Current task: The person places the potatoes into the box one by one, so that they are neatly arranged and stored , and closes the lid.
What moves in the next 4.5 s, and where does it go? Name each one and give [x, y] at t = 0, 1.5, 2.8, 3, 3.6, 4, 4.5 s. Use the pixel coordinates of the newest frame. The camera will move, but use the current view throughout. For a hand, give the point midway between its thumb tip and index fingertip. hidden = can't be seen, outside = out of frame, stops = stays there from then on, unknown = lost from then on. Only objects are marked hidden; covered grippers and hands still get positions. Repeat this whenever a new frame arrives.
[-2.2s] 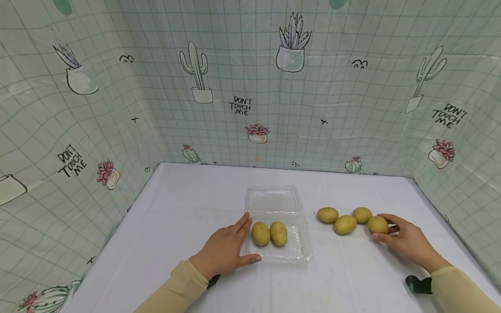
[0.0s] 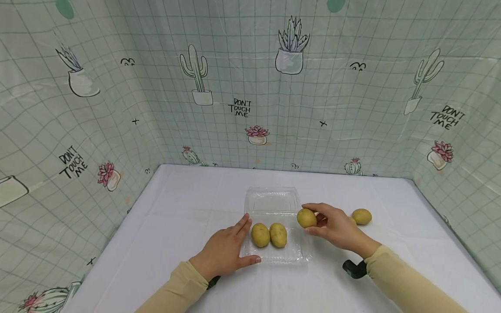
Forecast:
yellow potato: [306, 218] [295, 229] [293, 233] stops
right hand: [305, 217] [293, 229] [293, 230] [293, 230] [296, 228] [306, 221] [338, 218]

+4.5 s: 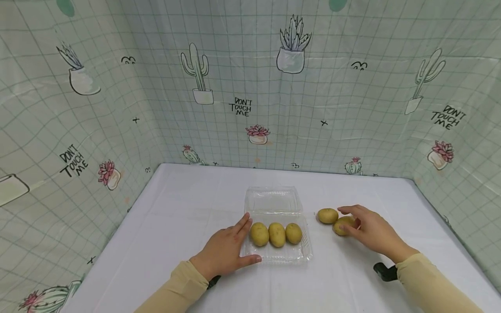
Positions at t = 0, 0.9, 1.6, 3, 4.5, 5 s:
yellow potato: [344, 226] [346, 227] [338, 234] [344, 235] [300, 229] [273, 238]
right hand: [339, 217] [345, 226] [338, 233] [341, 234] [298, 228] [272, 236]

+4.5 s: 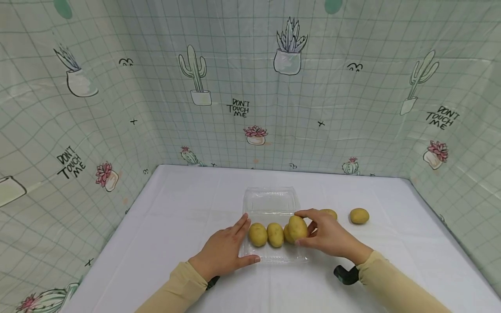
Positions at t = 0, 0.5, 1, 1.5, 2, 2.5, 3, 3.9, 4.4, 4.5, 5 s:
yellow potato: [297, 229] [271, 238] [269, 239] [266, 243] [266, 243] [266, 245] [263, 248] stops
right hand: [296, 228] [270, 237] [267, 238] [267, 239] [266, 240] [266, 241] [265, 244] [266, 246] [267, 246] [267, 246] [273, 241]

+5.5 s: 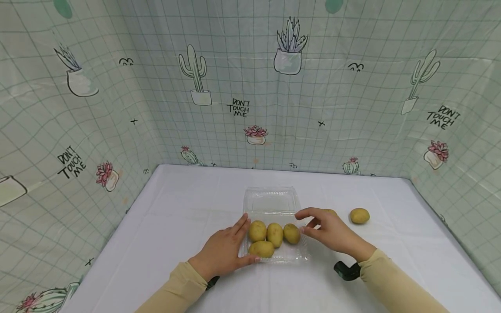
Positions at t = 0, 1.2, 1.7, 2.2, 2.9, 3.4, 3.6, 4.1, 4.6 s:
yellow potato: hidden [326, 217] [326, 217] [326, 216] [326, 217] [324, 219] [324, 220] [319, 218] [306, 222]
right hand: [299, 223] [328, 214] [325, 215] [325, 215] [325, 216] [323, 218] [322, 218] [318, 217] [305, 222]

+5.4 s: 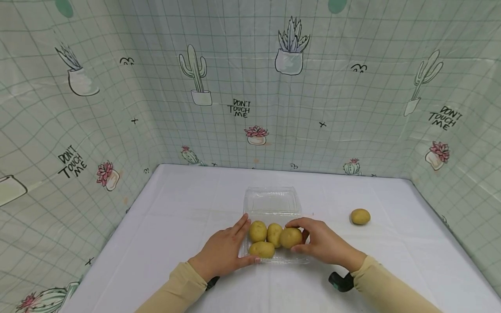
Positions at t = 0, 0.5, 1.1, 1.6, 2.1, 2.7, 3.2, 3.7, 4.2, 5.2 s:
yellow potato: [290, 237] [289, 243] [288, 245] [285, 249] [286, 249] stops
right hand: [290, 238] [287, 242] [287, 243] [287, 246] [288, 245] [294, 240] [302, 234] [317, 231] [344, 231] [374, 218]

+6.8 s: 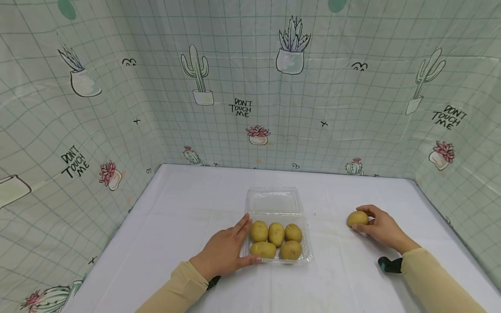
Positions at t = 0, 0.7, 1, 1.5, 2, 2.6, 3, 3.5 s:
yellow potato: [358, 219] [336, 219] [323, 220] [308, 231] [305, 236] [303, 239] [302, 242] [302, 243]
right hand: [354, 217] [333, 217] [320, 219] [306, 231] [301, 236] [298, 236] [298, 239] [300, 239]

